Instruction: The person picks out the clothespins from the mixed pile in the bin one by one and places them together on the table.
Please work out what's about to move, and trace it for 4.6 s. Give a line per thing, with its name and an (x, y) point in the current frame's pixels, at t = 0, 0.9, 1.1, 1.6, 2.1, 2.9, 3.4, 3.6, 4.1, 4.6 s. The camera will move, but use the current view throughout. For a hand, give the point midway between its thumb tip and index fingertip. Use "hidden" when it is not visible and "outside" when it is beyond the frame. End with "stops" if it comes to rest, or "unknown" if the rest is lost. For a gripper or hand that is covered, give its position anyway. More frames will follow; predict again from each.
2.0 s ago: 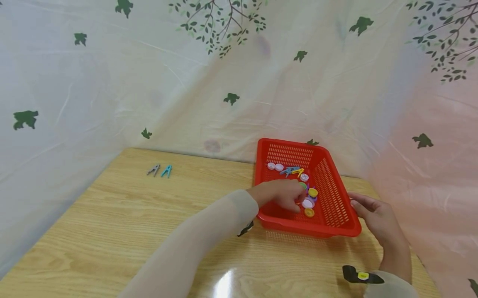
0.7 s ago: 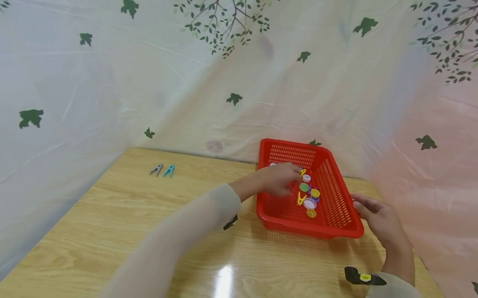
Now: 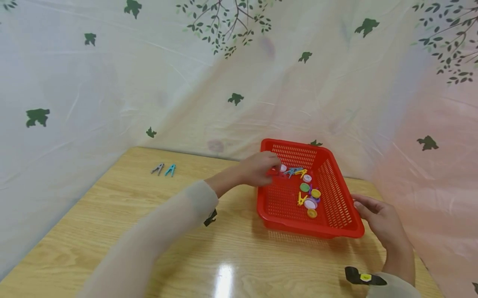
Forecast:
red clothespin: (275, 173) (236, 159) (227, 156) (212, 155) (197, 155) (187, 162) (185, 166) (185, 168) (188, 172) (187, 173)
left hand: (276, 175) (233, 161) (224, 160) (211, 159) (199, 158) (189, 165) (187, 169) (187, 170) (188, 174) (188, 177)

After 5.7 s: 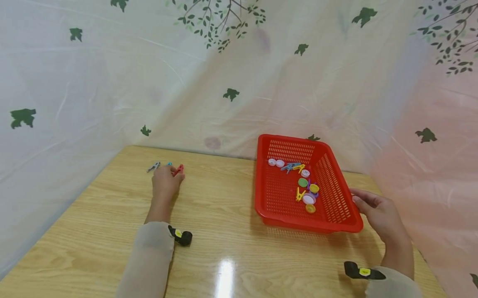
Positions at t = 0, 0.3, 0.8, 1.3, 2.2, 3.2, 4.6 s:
left hand: (181, 174) (181, 173) (180, 171) (186, 163) (224, 148) (278, 168) (299, 196)

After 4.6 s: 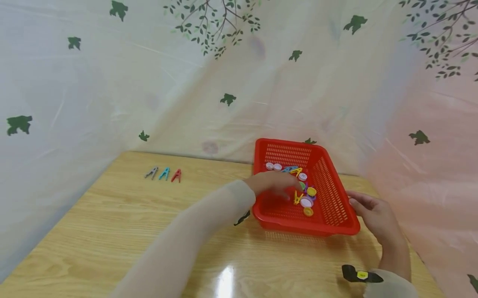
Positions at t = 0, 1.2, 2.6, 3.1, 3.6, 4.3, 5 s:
yellow clothespin: (297, 198) (294, 197) (290, 196) (295, 186) (288, 176) (266, 165) (234, 162)
left hand: (296, 199) (293, 199) (290, 199) (293, 190) (286, 180) (262, 167) (235, 164)

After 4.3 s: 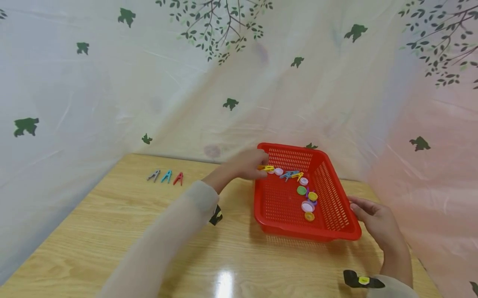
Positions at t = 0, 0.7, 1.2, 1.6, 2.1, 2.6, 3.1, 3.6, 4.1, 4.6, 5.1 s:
yellow clothespin: (267, 169) (236, 165) (221, 167) (212, 166) (200, 167) (196, 171) (194, 176) (195, 180) (193, 178) stops
left hand: (264, 171) (236, 167) (222, 170) (215, 169) (203, 168) (197, 172) (196, 178) (198, 182) (196, 181) stops

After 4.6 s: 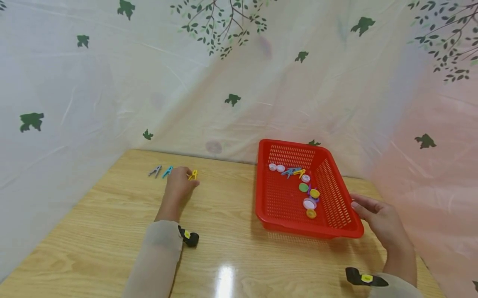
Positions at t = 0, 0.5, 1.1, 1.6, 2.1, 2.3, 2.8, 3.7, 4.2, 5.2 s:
left hand: (195, 177) (196, 175) (211, 166) (231, 148) (260, 141) (273, 144) (296, 145) (308, 153) (304, 163) (299, 179)

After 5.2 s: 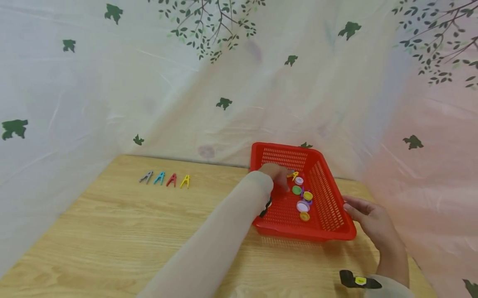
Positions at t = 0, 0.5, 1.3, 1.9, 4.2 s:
yellow clothespin: (294, 175) (294, 175) (293, 186) (293, 193) (279, 201)
purple clothespin: (302, 192) (302, 192) (302, 192) (302, 192) (288, 199)

